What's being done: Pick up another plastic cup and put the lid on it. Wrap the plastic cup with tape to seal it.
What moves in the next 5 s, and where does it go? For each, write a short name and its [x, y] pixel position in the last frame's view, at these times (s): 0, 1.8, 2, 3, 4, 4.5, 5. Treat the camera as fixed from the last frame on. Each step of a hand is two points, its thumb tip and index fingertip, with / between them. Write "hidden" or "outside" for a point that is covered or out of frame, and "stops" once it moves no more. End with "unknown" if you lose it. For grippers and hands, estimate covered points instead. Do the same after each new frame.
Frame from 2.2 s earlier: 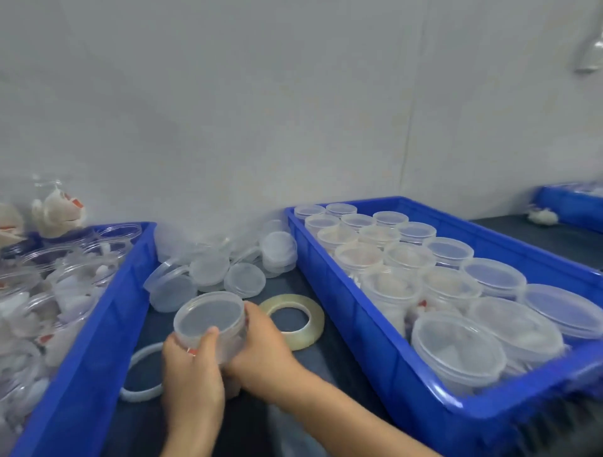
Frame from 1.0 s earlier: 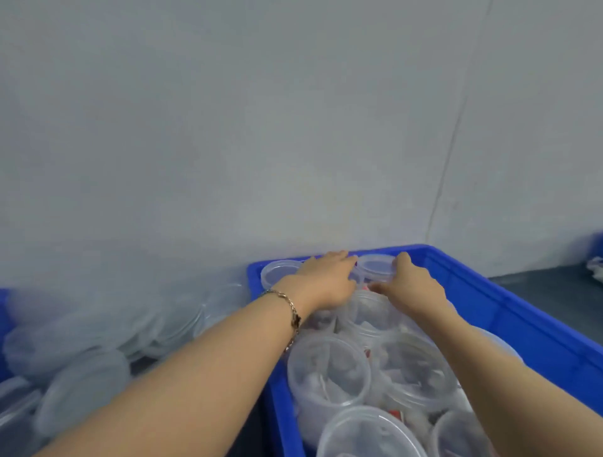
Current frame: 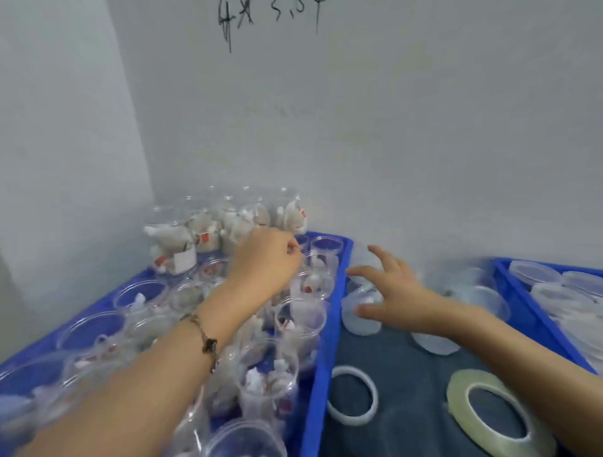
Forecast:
clear plastic cup of tea bags: hidden [434, 372] [421, 385] [418, 374] stops
translucent round plastic lid: [437, 338] [437, 338] [437, 338] [429, 322] [415, 347] [418, 348] [421, 349]
left hand: [289, 246]/[297, 251] [471, 390]/[401, 344] [467, 421]/[389, 355] [454, 414]/[385, 342] [449, 404]/[385, 340] unknown
right hand: [351, 305]/[341, 265] [414, 425]/[422, 378] [439, 433]/[433, 404] [414, 328]/[434, 311] [386, 366]/[383, 320] unknown

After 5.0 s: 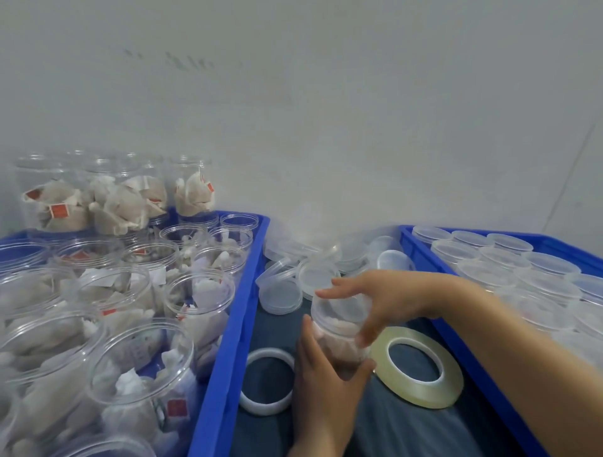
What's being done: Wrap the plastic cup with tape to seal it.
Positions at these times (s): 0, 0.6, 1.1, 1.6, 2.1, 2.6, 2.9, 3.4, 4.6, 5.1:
clear plastic cup of tea bags: [341, 337] [342, 345] [344, 342] [345, 339] [361, 345] stops
yellowish roll of clear tape: [416, 366] [416, 366] [416, 366] [416, 366] [429, 358] [418, 373] [417, 370] [413, 376] [443, 350] [436, 348]
left hand: [377, 361]/[301, 308] [378, 364]/[315, 311] unknown
right hand: [349, 349]/[309, 293] [306, 325]/[322, 289] [314, 298]/[323, 296] [375, 346]/[390, 316] [430, 342]/[427, 368] [425, 351]/[432, 390] [424, 347]/[431, 385] [420, 353]/[426, 389] [411, 367]/[456, 384] [424, 364]/[436, 360]

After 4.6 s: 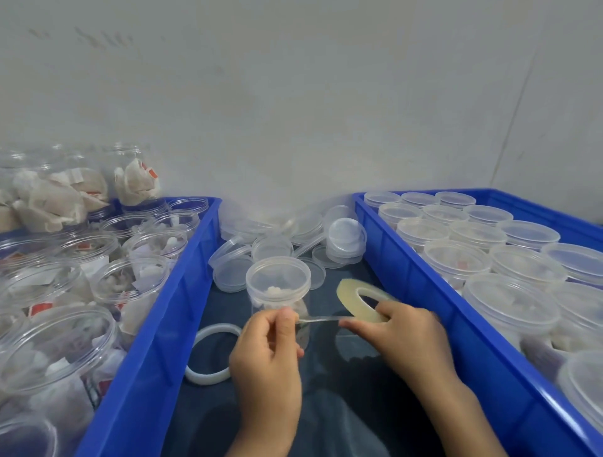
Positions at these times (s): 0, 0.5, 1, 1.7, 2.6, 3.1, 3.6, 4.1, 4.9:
clear plastic cup of tea bags: [279, 303] [279, 303] [279, 303] [279, 303] [279, 303] [279, 303] [278, 309] [290, 323] [330, 348]
translucent round plastic lid: [278, 277] [278, 277] [278, 277] [278, 277] [278, 277] [278, 277] [277, 278] [301, 284] [338, 292]
yellowish roll of clear tape: [371, 303] [357, 301] [359, 291] [349, 294] [348, 302] [345, 301] [346, 301] [360, 298] [351, 293]
left hand: [283, 300]/[296, 320] [255, 294]/[271, 302] [278, 301]/[281, 308] [268, 301]/[267, 299] [264, 306]/[261, 305] [260, 303]/[254, 314] [259, 300]/[245, 298] [329, 342]/[276, 284] [342, 371]/[320, 303]
right hand: [337, 321]/[386, 332] [341, 316]/[363, 312] [352, 299]/[360, 308] [340, 300]/[350, 304] [340, 305]/[349, 313] [338, 302]/[347, 310] [337, 301]/[349, 316] [354, 304]/[364, 302] [360, 305]/[369, 316]

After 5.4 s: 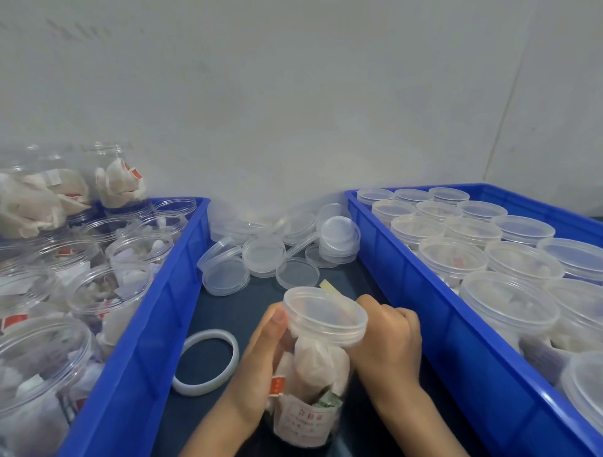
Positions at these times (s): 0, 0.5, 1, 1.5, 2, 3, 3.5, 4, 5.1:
clear plastic cup of tea bags: [315, 368] [303, 362] [282, 339] [237, 326] [281, 346] [321, 374] [293, 368] [282, 351] [314, 383]
translucent round plastic lid: [325, 312] [305, 306] [282, 294] [246, 282] [281, 288] [331, 316] [296, 314] [280, 308] [313, 316]
yellowish roll of clear tape: [341, 297] [341, 302] [334, 304] [364, 277] [346, 285] [336, 295] [337, 310] [334, 299] [352, 304]
left hand: [291, 306]/[314, 307] [262, 306]/[268, 298] [320, 341]/[257, 282] [286, 314]/[209, 275] [313, 328]/[265, 280] [327, 338]/[329, 303] [250, 302]/[266, 296] [319, 335]/[273, 291] [318, 330]/[278, 289]
right hand: [346, 341]/[361, 334] [332, 319]/[341, 307] [346, 326]/[325, 281] [369, 305]/[363, 282] [363, 317]/[353, 290] [334, 318]/[336, 314] [332, 329]/[323, 302] [353, 329]/[320, 279] [353, 315]/[357, 314]

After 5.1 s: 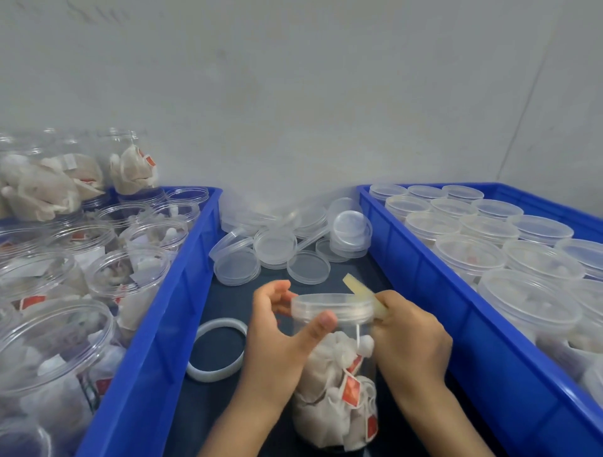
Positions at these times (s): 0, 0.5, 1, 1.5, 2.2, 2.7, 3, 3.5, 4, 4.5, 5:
clear plastic cup of tea bags: [334, 372] [309, 366] [278, 344] [290, 350] [288, 355] [281, 356] [285, 359] [288, 356] [287, 357] [318, 362] [311, 355]
translucent round plastic lid: [333, 306] [308, 302] [275, 296] [291, 300] [295, 304] [286, 311] [290, 311] [290, 311] [291, 312] [325, 332] [316, 323]
yellowish roll of clear tape: [367, 297] [353, 295] [363, 306] [358, 309] [353, 321] [350, 306] [340, 285] [337, 294] [344, 311] [362, 262] [352, 302]
left hand: [342, 320]/[296, 279] [345, 321]/[296, 271] [330, 318]/[263, 277] [336, 332]/[283, 283] [348, 328]/[294, 229] [338, 359]/[323, 272] [334, 341]/[326, 274] [343, 320]/[326, 277] [335, 317]/[307, 252] [360, 349]/[340, 306] [370, 326]/[318, 236]
right hand: [368, 308]/[372, 307] [343, 314]/[365, 249] [348, 325]/[343, 262] [339, 311]/[333, 268] [320, 329]/[324, 297] [371, 317]/[329, 281] [347, 299]/[319, 259] [339, 314]/[329, 242] [323, 324]/[319, 295] [350, 246]/[356, 260] [331, 324]/[324, 305]

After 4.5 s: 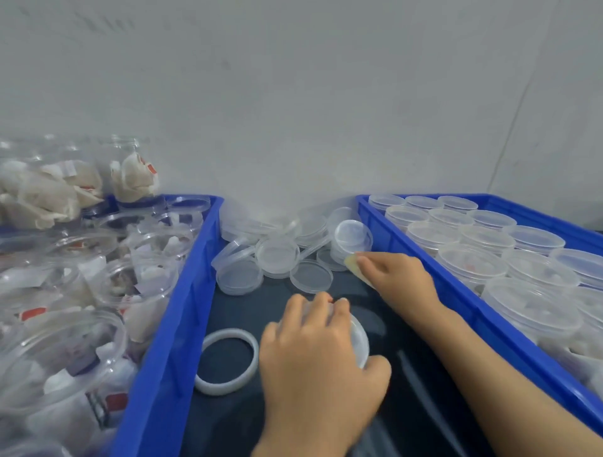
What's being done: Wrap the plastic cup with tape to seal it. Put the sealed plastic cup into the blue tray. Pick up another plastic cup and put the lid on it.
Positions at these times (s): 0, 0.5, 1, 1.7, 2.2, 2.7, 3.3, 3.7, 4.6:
clear plastic cup of tea bags: [325, 372] [318, 365] [305, 363] outside outside outside hidden hidden hidden
translucent round plastic lid: [332, 341] [322, 332] [304, 327] outside outside outside hidden hidden hidden
yellowish roll of clear tape: [367, 271] [356, 311] [356, 323] stops
clear plastic cup of tea bags: [134, 172] [134, 172] [134, 172] [134, 172] [134, 172] [134, 172] [134, 172] [134, 172] [83, 167]
left hand: [377, 358]/[351, 315] [392, 336]/[333, 246] [340, 364]/[321, 335] outside outside outside [204, 275]/[199, 259] [66, 227]/[39, 233] [101, 160]/[47, 158]
right hand: [356, 256]/[361, 269] [338, 333]/[329, 314] [346, 433]/[344, 332] outside outside outside [239, 276]/[230, 253] [131, 218]/[137, 225] [110, 172]/[89, 163]

